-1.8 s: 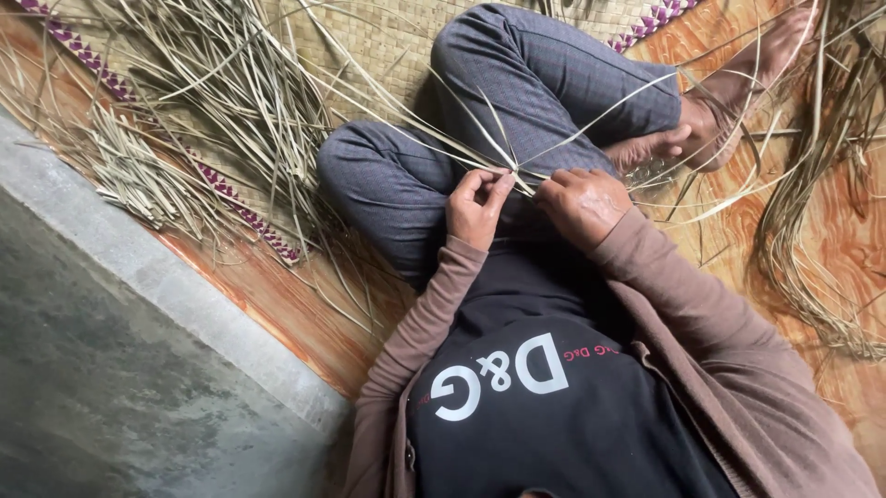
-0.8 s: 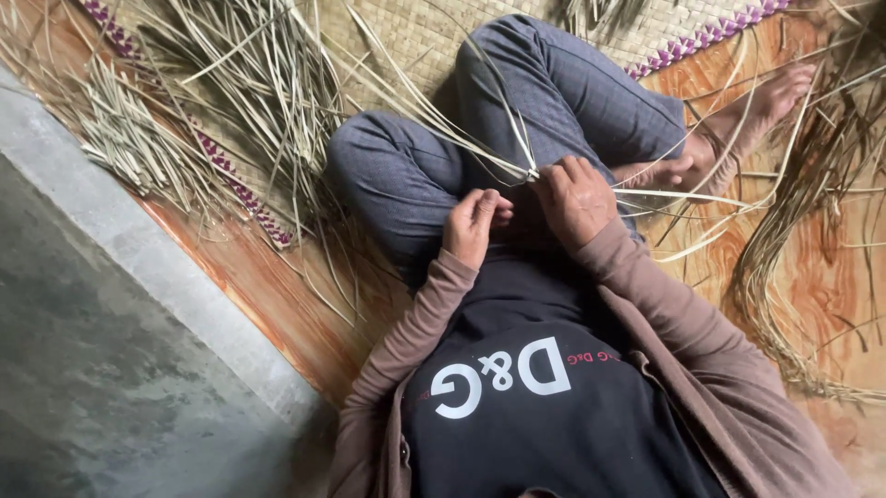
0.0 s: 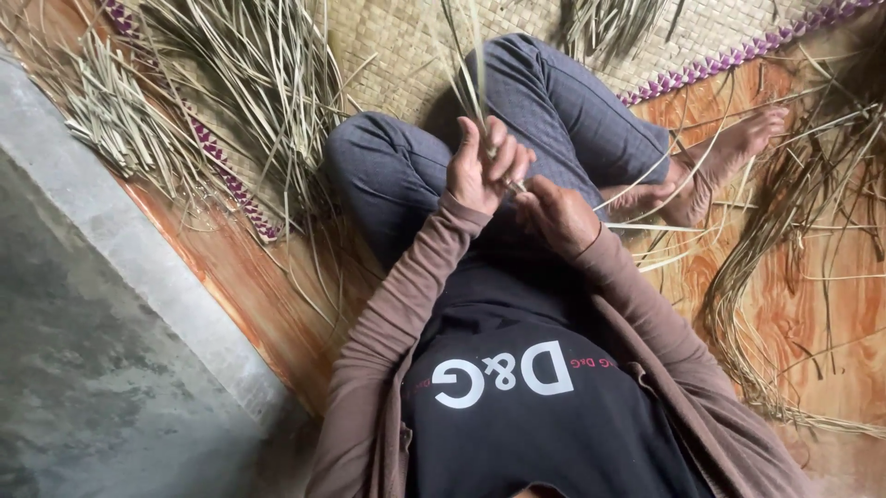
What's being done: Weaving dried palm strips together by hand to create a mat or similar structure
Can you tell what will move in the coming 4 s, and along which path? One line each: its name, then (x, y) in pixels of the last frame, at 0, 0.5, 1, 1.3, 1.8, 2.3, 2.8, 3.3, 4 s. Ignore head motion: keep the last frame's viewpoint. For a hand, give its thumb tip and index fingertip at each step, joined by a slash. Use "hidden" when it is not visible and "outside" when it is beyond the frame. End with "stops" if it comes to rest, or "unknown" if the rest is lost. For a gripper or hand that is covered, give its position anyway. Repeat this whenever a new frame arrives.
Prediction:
partly woven bunch of palm strips: (515, 184) (526, 178) (518, 176) (518, 181) (525, 190) (530, 190) (525, 189) (526, 190) (532, 194)
left hand: (454, 121)/(495, 139) (504, 170)/(491, 161) (520, 179)/(507, 181) (507, 165)/(502, 169) (360, 69)/(365, 59) (495, 148)/(495, 144) (520, 185)/(506, 179) (496, 148)/(489, 142) (366, 14)/(358, 9)
right hand: (517, 202)/(521, 198) (527, 190)/(537, 185) (525, 191)/(531, 192) (527, 194)/(532, 187) (533, 203)/(540, 203) (531, 201)/(538, 195) (533, 203)/(542, 201) (536, 202)/(546, 203) (538, 203)/(540, 208)

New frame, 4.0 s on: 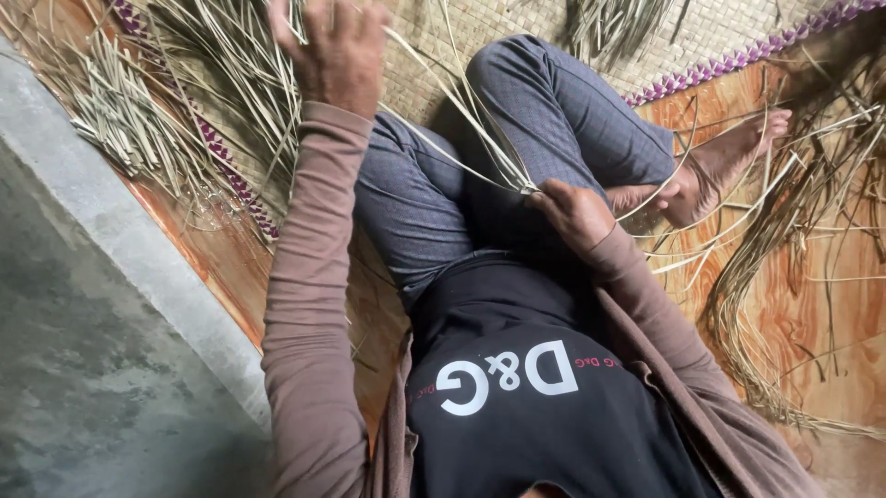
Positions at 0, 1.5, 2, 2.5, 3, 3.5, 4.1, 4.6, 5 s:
partly woven bunch of palm strips: (532, 192) (541, 193) (541, 185) (513, 155) (487, 161) (503, 167) (505, 162) (527, 152) (512, 177)
right hand: (537, 202)/(539, 206) (552, 197)/(542, 211) (541, 205)/(545, 196) (594, 197)/(598, 202) (633, 297)/(630, 245) (517, 187)/(515, 183) (528, 202)/(536, 170) (535, 171)/(547, 160) (521, 194)/(532, 190)

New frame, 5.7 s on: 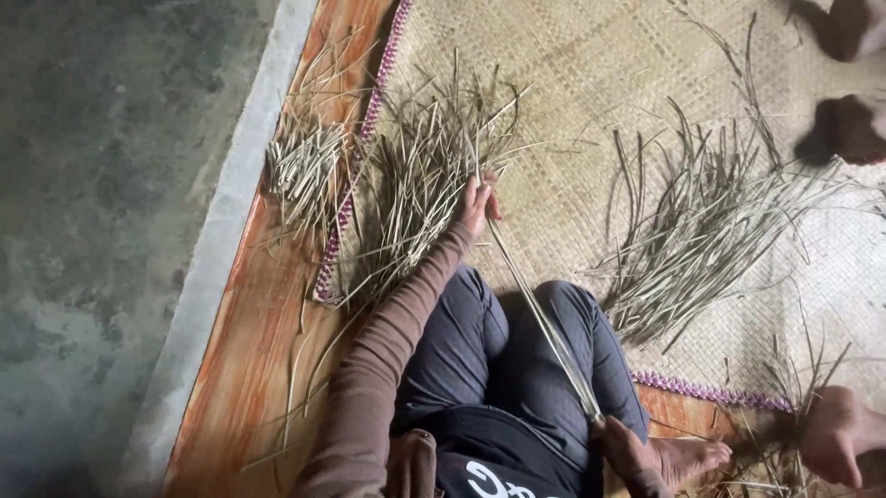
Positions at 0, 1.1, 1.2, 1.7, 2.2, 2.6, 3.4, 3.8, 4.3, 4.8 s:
partly woven bunch of palm strips: (592, 412) (590, 352) (590, 350) (599, 364) (553, 326) (551, 331) (545, 332) (538, 316) stops
left hand: (490, 185)/(496, 179) (406, 172)/(413, 186) (396, 172)/(405, 185) (486, 180)/(496, 197) (547, 247)/(552, 266) (543, 245)/(538, 258) (488, 268)/(486, 275) (463, 229)/(464, 230) (400, 252)/(392, 257) (411, 276)/(406, 272)
right hand: (603, 424)/(600, 427) (578, 340)/(581, 345) (580, 342)/(583, 346) (628, 443)/(627, 437) (567, 378)/(596, 339) (541, 358)/(556, 358) (553, 356)/(566, 350) (624, 358)/(628, 353) (549, 338)/(547, 335) (461, 382)/(461, 373)

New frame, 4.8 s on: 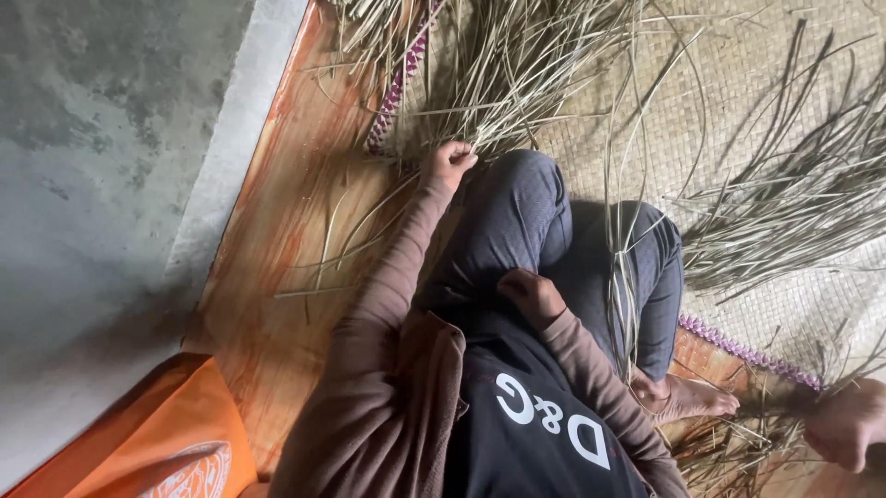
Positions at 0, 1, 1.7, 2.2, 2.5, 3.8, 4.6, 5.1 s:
single dried palm strip: hidden hidden (463, 152) (466, 240) (539, 233) (636, 287) (601, 289) (518, 210)
left hand: (475, 157)/(471, 150) (457, 163)/(455, 159) (455, 167)/(455, 165) (447, 162)/(439, 160) (478, 163)/(487, 153) (571, 244)/(566, 253) (602, 276)/(603, 278) (423, 119)/(424, 127)
right hand: (497, 288)/(500, 279) (477, 201)/(476, 196) (459, 179)/(463, 171) (667, 407)/(631, 395) (582, 308)/(574, 304) outside (602, 293)/(596, 303) (626, 306)/(625, 299)

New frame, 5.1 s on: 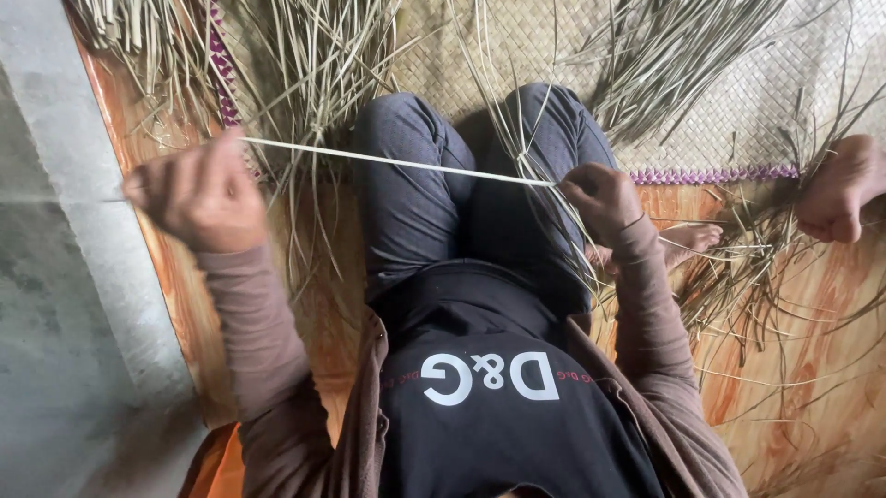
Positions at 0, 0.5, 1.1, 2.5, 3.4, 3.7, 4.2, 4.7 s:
single dried palm strip: (395, 162) (321, 164) (504, 169) (505, 165) (511, 164) (530, 167) (528, 168) hidden
left hand: (226, 131)/(236, 137) (76, 145)/(64, 157) (501, 152)/(492, 157) (497, 170)/(502, 168) (512, 176)/(513, 169) stops
right hand: (565, 191)/(563, 184) (551, 165)/(552, 163) (528, 177)/(533, 172) (513, 174)/(518, 163) (521, 173)/(530, 161) (525, 211)/(539, 206) (521, 196)/(533, 195) (518, 155)/(509, 156)

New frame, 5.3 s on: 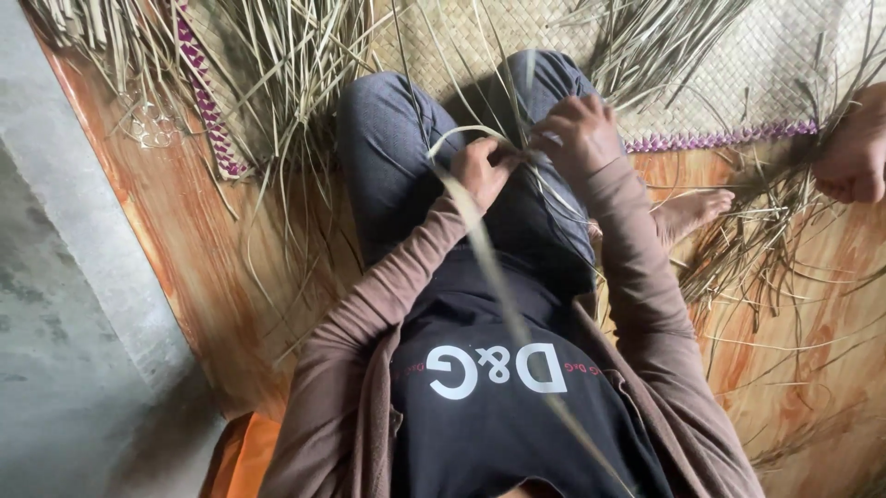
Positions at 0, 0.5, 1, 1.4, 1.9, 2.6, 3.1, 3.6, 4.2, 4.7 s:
partly woven bunch of palm strips: (526, 155) (529, 158) (532, 168) (536, 156) (531, 157) (537, 150) (532, 151) (521, 152) (536, 163) (551, 164)
left hand: (520, 157)/(510, 156) (522, 157)/(514, 162) (523, 157)/(514, 164) (525, 163)/(518, 165) (531, 149)/(528, 152) (530, 143)/(530, 149) (529, 146)/(519, 154) (515, 141)/(512, 147) (535, 160)/(528, 158) (530, 148)/(536, 154)
right hand: (532, 137)/(537, 128) (534, 168)/(541, 175) (531, 192)/(535, 190) (552, 148)/(553, 177) (535, 159)/(522, 173) (534, 150)/(525, 170) (534, 159)/(529, 177) (729, 242)/(730, 226) (519, 197)/(544, 163) (563, 159)/(558, 189)

